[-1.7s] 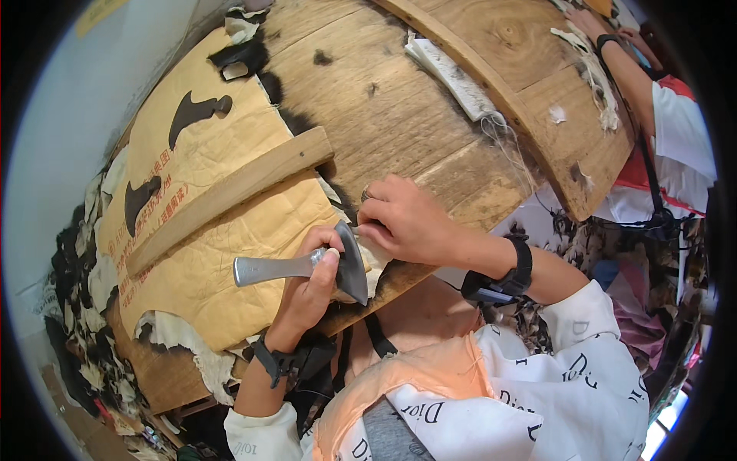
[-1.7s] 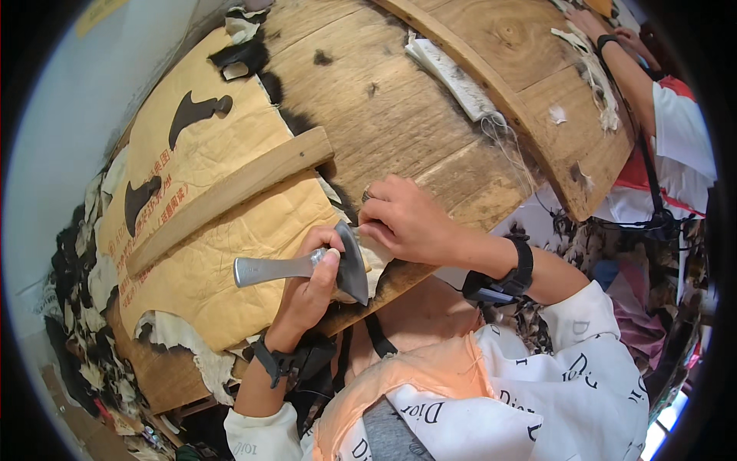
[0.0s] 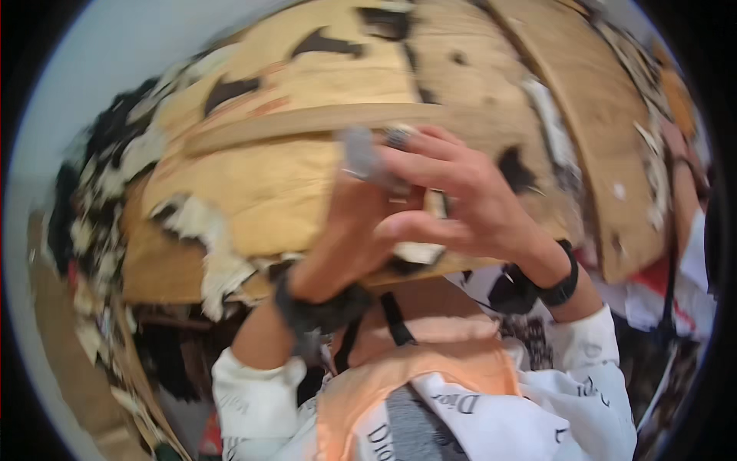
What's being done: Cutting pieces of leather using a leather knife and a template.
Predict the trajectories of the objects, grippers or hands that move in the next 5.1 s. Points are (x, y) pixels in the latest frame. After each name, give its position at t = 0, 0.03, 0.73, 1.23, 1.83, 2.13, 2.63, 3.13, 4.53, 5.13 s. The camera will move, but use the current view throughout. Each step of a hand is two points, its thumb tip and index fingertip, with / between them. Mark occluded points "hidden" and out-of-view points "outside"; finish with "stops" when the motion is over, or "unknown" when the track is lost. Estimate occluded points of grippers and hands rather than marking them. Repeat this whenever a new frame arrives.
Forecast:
silver-handled leather knife: (374, 165) (378, 177) (336, 124) (330, 96) (372, 117) (363, 114) (309, 263) (316, 179) (247, 284) (206, 253)
long wooden slat: (322, 118) (322, 118) (268, 125) (268, 96) (307, 114) (299, 120) (308, 113) stops
yellow printed sheet with white backing: (294, 101) (294, 101) (270, 136) (279, 131) (281, 124) (265, 120) (235, 120) stops
large cream hide with black fur: (230, 259) (230, 259) (230, 259) (230, 259) (230, 259) (230, 259) (230, 259) (244, 215) (208, 234) (246, 229)
left hand: (416, 195)/(405, 186) (420, 201)/(407, 184) (245, 234)/(254, 213) (250, 219)/(255, 219) (238, 171)/(246, 180) (230, 174)/(239, 180) (247, 235)/(261, 215) (263, 271)/(274, 221) (236, 312)/(236, 282) (222, 253)/(230, 253)
right hand: (402, 206)/(391, 161) (391, 212)/(381, 170) (331, 142)/(330, 118) (338, 114)/(316, 78) (377, 128)/(346, 104) (369, 123)/(344, 104) (316, 262)/(299, 246) (305, 190)/(305, 172) (252, 288)/(237, 268) (251, 235)/(255, 223)

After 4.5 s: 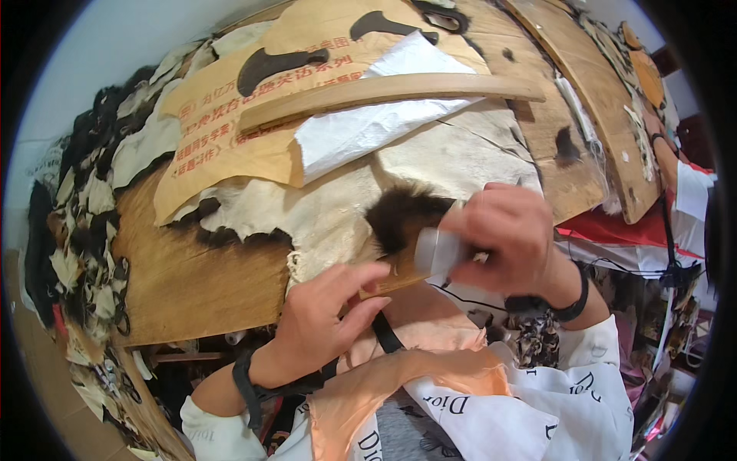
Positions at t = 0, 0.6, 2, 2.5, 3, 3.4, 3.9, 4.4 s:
silver-handled leather knife: (449, 251) (295, 248) (338, 283) (334, 248) (340, 236) (336, 214) (340, 187) (373, 240)
large cream hide with black fur: (363, 202) (358, 208) (375, 206) (376, 195) (376, 193) (377, 193) (387, 180) (371, 169)
left hand: (374, 309)/(383, 266) (329, 242)/(330, 243) (376, 314)/(361, 267) (373, 281)/(360, 232) (373, 262)/(367, 212) (368, 246)/(362, 203) (382, 208)/(370, 171) (414, 243)/(396, 216)
right hand: (445, 258)/(444, 232) (371, 213)/(373, 199) (388, 266)/(384, 253) (390, 256)/(385, 249) (396, 248)/(390, 239) (400, 243)/(393, 236) (447, 191)/(443, 180) (435, 195)/(426, 148)

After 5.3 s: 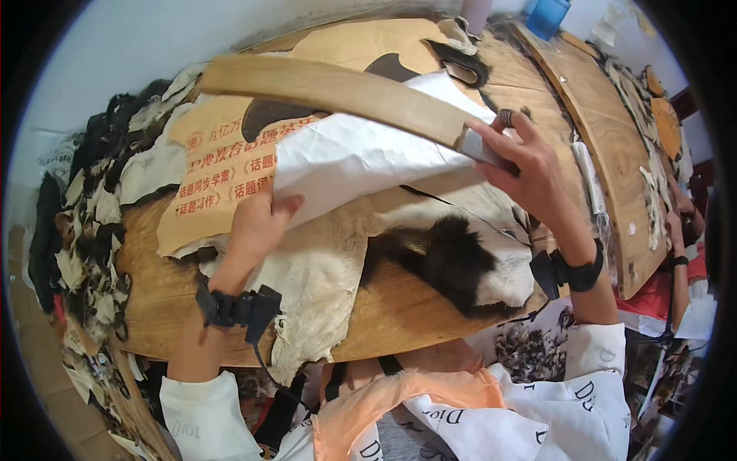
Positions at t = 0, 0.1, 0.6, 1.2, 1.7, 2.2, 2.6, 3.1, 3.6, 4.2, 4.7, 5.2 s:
silver-handled leather knife: (495, 154) (492, 177) (483, 166) (520, 204) (508, 240) (508, 240) (448, 221) (417, 231) (419, 228) (385, 246) (287, 231) (283, 230)
long wooden slat: (374, 99) (384, 143) (417, 136) (455, 151) (437, 149) stops
yellow printed sheet with white backing: (317, 133) (322, 117) (326, 134) (310, 137) stops
large cream hide with black fur: (368, 225) (368, 225) (368, 225) (389, 227) (386, 224) (382, 249) (363, 249) (360, 249) (354, 255) (345, 230) (344, 256) (344, 252)
left hand: (303, 200)/(290, 190) (298, 188)/(285, 180) (296, 186)/(277, 179) (411, 252)/(424, 222) (379, 191)/(376, 171) (319, 293)/(343, 289) (281, 246)/(295, 247) (300, 275)/(283, 280) (331, 328)/(346, 305) (321, 288)/(317, 276) (359, 319)/(357, 301) (370, 309)/(367, 306)
right hand: (482, 168)/(470, 132) (484, 185)/(466, 153) (478, 176)/(467, 149) (506, 212)/(510, 187) (503, 249)/(499, 222) (496, 247)/(500, 220) (442, 233)/(440, 213) (404, 243)/(398, 223) (407, 244)/(401, 221) (384, 267)/(372, 236) (298, 242)/(279, 228) (296, 241)/(280, 228)

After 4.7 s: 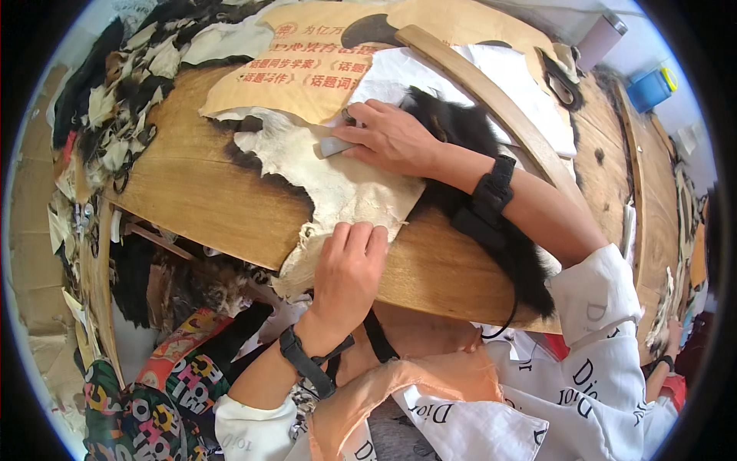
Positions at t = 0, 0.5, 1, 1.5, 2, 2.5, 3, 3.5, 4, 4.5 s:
silver-handled leather knife: (343, 138) (339, 137) (340, 141) (336, 137) (462, 91) (546, 219) (606, 271) (464, 231) (441, 243) (455, 226)
large cream hide with black fur: (386, 190) (389, 186) (381, 187) (379, 188) (379, 188) (428, 173) (417, 186) (415, 185) (426, 180) (445, 180)
left hand: (377, 256)/(384, 236) (394, 250)/(393, 244) (400, 222)/(403, 217) (415, 302)/(420, 301) (385, 271)/(387, 236) (437, 139)/(445, 97) (347, 189)/(367, 198) (385, 256)/(404, 237) (390, 232)/(395, 227) (418, 141)/(420, 133)
right hand: (349, 154)/(337, 132) (347, 153)/(337, 134) (352, 157)/(336, 139) (345, 153)/(331, 133) (450, 101)/(454, 76) (534, 221)/(544, 216) (628, 261)/(620, 243) (447, 212)/(437, 204) (425, 228)/(430, 221) (436, 210)/(443, 195)

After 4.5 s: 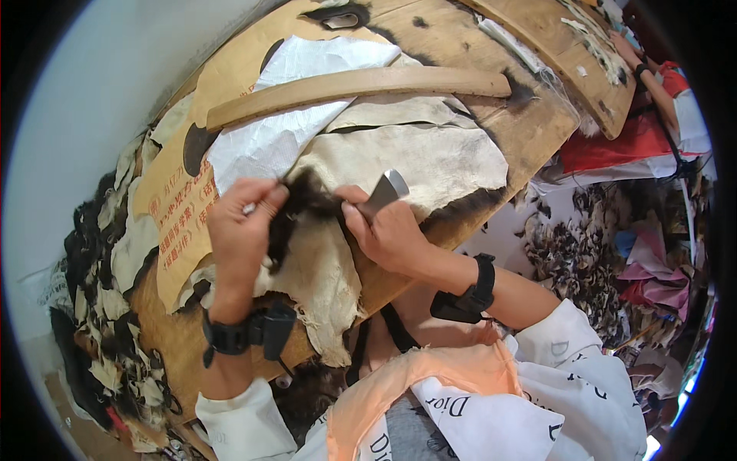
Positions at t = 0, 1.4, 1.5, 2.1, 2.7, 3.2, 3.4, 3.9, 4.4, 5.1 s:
silver-handled leather knife: (373, 204) (370, 191) (370, 189) (336, 173) (405, 129) (314, 314) (275, 234) (280, 208) (288, 212) (283, 200)
large cream hide with black fur: (334, 184) (329, 186) (330, 185) (320, 201) (327, 189) (327, 189) (327, 189) (331, 184) (326, 178) (331, 177)
left hand: (282, 192)/(278, 185) (311, 219)/(315, 211) (309, 218)/(312, 210) (265, 191)/(268, 184) (343, 224)/(341, 196) (350, 270)/(337, 224) (297, 224)/(302, 216) (296, 194)/(310, 199) (315, 204)/(313, 201) (304, 191)/(310, 189)
right hand: (348, 212)/(341, 197) (349, 201)/(338, 201) (347, 200)/(337, 200) (318, 181)/(314, 175) (411, 143)/(409, 139) (328, 302)/(305, 281) (334, 269)/(317, 229) (375, 208)/(360, 195) (390, 196)/(360, 194) (419, 194)/(388, 191)

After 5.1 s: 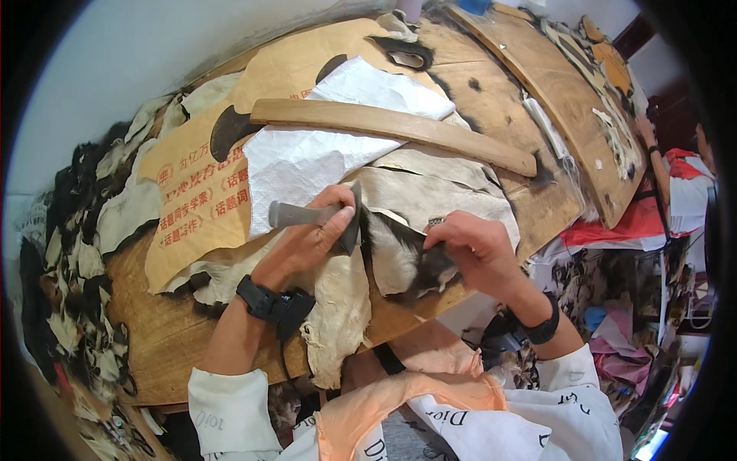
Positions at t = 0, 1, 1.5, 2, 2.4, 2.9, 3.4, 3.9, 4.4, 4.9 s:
silver-handled leather knife: (322, 216) (392, 253) (409, 259) (423, 250) (431, 251) (576, 179) (603, 177) (594, 155) (513, 120) (428, 185)
large cream hide with black fur: (371, 207) (410, 212) (410, 212) (410, 212) (410, 212) (410, 212) (410, 212) (410, 212) (410, 212) (375, 242)
large black fur offcut: (415, 263) (517, 246) (545, 237) (554, 227) (584, 219) (584, 219) (583, 242) hidden hidden hidden
left hand: (348, 214)/(351, 213) (423, 252)/(419, 257) (430, 251)/(425, 258) (441, 248)/(439, 253) (449, 255)/(448, 256) (530, 216)/(529, 196) (550, 243)/(557, 234) (537, 179)/(535, 180) (419, 226)/(416, 223) (383, 263)/(355, 250)
right hand: (450, 247)/(429, 238) (515, 252)/(520, 249) (537, 223)/(541, 217) (543, 219)/(545, 209) (567, 213)/(569, 203) (568, 184)/(564, 180) (596, 174)/(592, 179) (586, 154)/(583, 155) (507, 128)/(511, 124) (428, 199)/(410, 186)

